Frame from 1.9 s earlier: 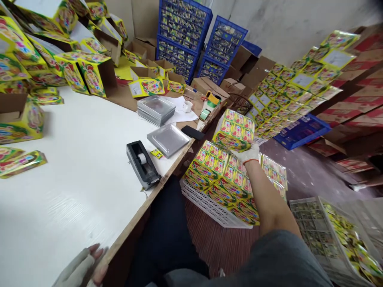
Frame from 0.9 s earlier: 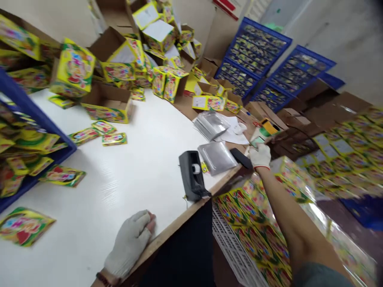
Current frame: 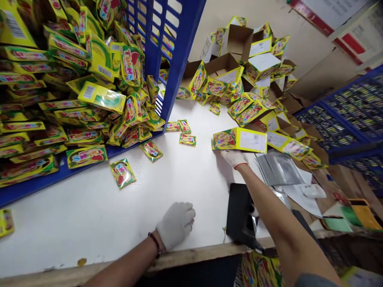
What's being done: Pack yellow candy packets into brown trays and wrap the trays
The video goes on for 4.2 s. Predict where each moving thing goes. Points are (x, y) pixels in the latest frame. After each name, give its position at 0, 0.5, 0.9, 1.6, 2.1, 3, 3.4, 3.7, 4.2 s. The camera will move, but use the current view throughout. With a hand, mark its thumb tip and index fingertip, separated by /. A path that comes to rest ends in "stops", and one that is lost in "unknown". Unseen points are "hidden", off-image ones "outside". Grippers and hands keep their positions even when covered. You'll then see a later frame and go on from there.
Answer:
brown cardboard tray with yellow sides: (206, 140) (210, 174) (190, 195) (164, 246) stops
yellow candy packet: (123, 173) (123, 173) (124, 175) (162, 224) (146, 250) outside stops
yellow candy packet: (5, 222) (5, 222) (5, 222) (5, 222) outside (149, 218) (148, 222) (149, 233) (149, 233)
yellow candy packet: hidden hidden hidden hidden hidden hidden hidden (137, 161) (169, 201)
left hand: (190, 221)/(191, 222) (171, 192)/(173, 189) (140, 180)/(124, 169) (158, 257)/(141, 225) outside (142, 170)/(146, 164) (158, 164)/(160, 156) (147, 169)/(142, 149) (142, 206)/(145, 197)

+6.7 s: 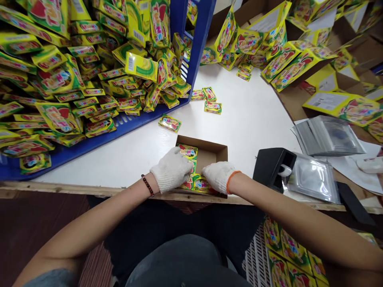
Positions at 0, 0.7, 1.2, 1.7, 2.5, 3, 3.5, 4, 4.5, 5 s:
yellow candy packet: (170, 124) (165, 128) (165, 128) (165, 128) (201, 144) (203, 156) (204, 164) (205, 171) stops
yellow candy packet: (212, 107) (212, 107) (212, 107) (212, 107) (212, 107) (212, 107) (214, 105) (223, 116) (205, 155) (208, 155)
left hand: (188, 170)/(185, 170) (170, 133)/(166, 122) (182, 185)/(178, 185) unknown
right hand: (213, 183)/(209, 179) (202, 188)/(200, 178) (201, 188)/(201, 181) (205, 185)/(201, 178) (199, 144)/(195, 139) unknown

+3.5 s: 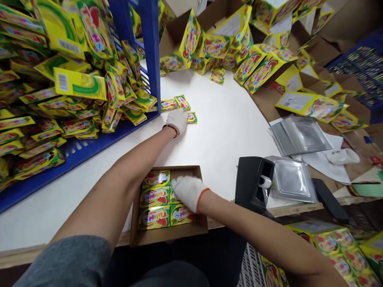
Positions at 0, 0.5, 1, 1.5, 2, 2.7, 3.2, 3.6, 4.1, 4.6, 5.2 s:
yellow candy packet: (189, 118) (193, 141) (182, 181) (186, 179) (189, 178) (178, 180) (176, 182) (178, 182) (175, 184) (175, 185) (183, 190)
left hand: (185, 123)/(185, 118) (191, 152)/(178, 141) (165, 209)/(165, 202) (190, 184)/(193, 180) (184, 194)/(185, 190) (172, 207)/(172, 192) (169, 205)/(170, 193) (166, 207)/(168, 202) (165, 206)/(166, 201) (165, 201)/(168, 197) (180, 187)/(177, 183)

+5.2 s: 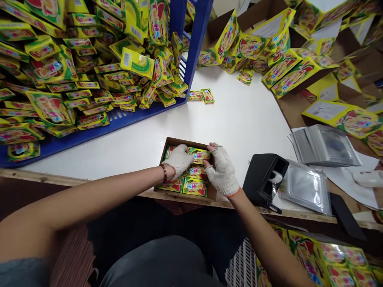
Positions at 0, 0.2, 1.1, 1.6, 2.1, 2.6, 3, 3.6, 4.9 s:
yellow candy packet: (199, 156) (200, 156) (190, 155) stops
yellow candy packet: (137, 63) (137, 63) (137, 63) (137, 63) (137, 63) (137, 63) (137, 63) (137, 63) (131, 88)
left hand: (194, 159)/(192, 157) (192, 157)/(192, 156) (178, 169)/(179, 166) (203, 167)/(209, 163) (205, 161)/(207, 160) (198, 173)/(204, 161) (199, 179)/(207, 162) (197, 176)/(195, 172) (135, 98)/(131, 80)
right hand: (206, 161)/(204, 147) (206, 165)/(201, 150) (203, 154)/(201, 155) (213, 150)/(208, 141) (213, 154)/(205, 145) (210, 156)/(203, 145) (210, 156)/(204, 145) (210, 156)/(202, 148) (206, 153)/(201, 151)

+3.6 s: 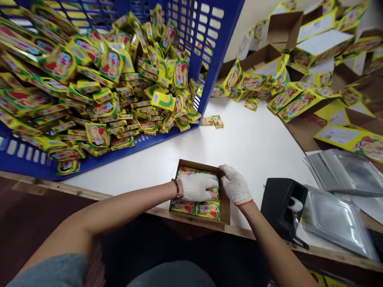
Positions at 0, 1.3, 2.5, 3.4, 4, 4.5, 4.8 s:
yellow candy packet: hidden hidden (194, 187) (182, 201) stops
yellow candy packet: (163, 100) (158, 117) (158, 164) (182, 174) (184, 186) stops
yellow candy packet: hidden (171, 156) (171, 156) (171, 156) (176, 157) (171, 148) (194, 162)
left hand: (214, 196)/(212, 191) (160, 124)/(159, 111) (165, 172)/(165, 160) (175, 183)/(179, 165) (173, 166)/(181, 153) (170, 156)/(168, 142) (178, 171)/(192, 157)
right hand: (225, 177)/(217, 168) (221, 173)/(216, 171) (198, 187)/(194, 186) (201, 163)/(186, 166) (188, 183)/(188, 183) (188, 180)/(186, 182) (196, 162)/(197, 157)

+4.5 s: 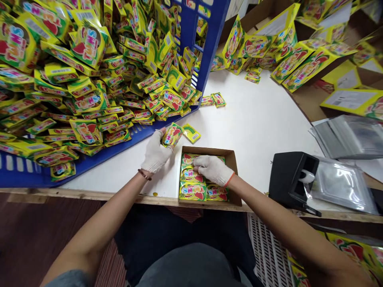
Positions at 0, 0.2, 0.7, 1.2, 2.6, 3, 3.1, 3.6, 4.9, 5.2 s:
yellow candy packet: (172, 136) (201, 147) (196, 158) (192, 154) (195, 157) stops
yellow candy packet: (191, 133) (191, 133) (191, 133) (191, 133) (217, 191) (215, 193) (214, 193) (219, 192) stops
yellow candy packet: hidden hidden hidden hidden hidden hidden hidden hidden (172, 143) (198, 143)
yellow candy packet: (172, 100) (172, 100) (172, 100) (172, 100) (172, 100) (172, 100) (175, 104) (175, 119) (184, 131) (184, 131)
left hand: (172, 145)/(167, 129) (184, 160)/(198, 142) (191, 161)/(193, 160) (202, 176)/(202, 168) (196, 162)/(198, 161) (172, 112)/(162, 94) (171, 107)/(163, 88) (180, 125)/(181, 123) (175, 150)/(167, 134) (186, 153)/(200, 129)
right hand: (194, 167)/(192, 170) (204, 147)/(203, 142) (201, 158)/(197, 155) (201, 145)/(196, 143) (223, 192)/(215, 184) (223, 193)/(215, 186) (225, 192)/(219, 189) (204, 156)/(200, 154) (212, 166)/(209, 164) (205, 136)/(206, 114)

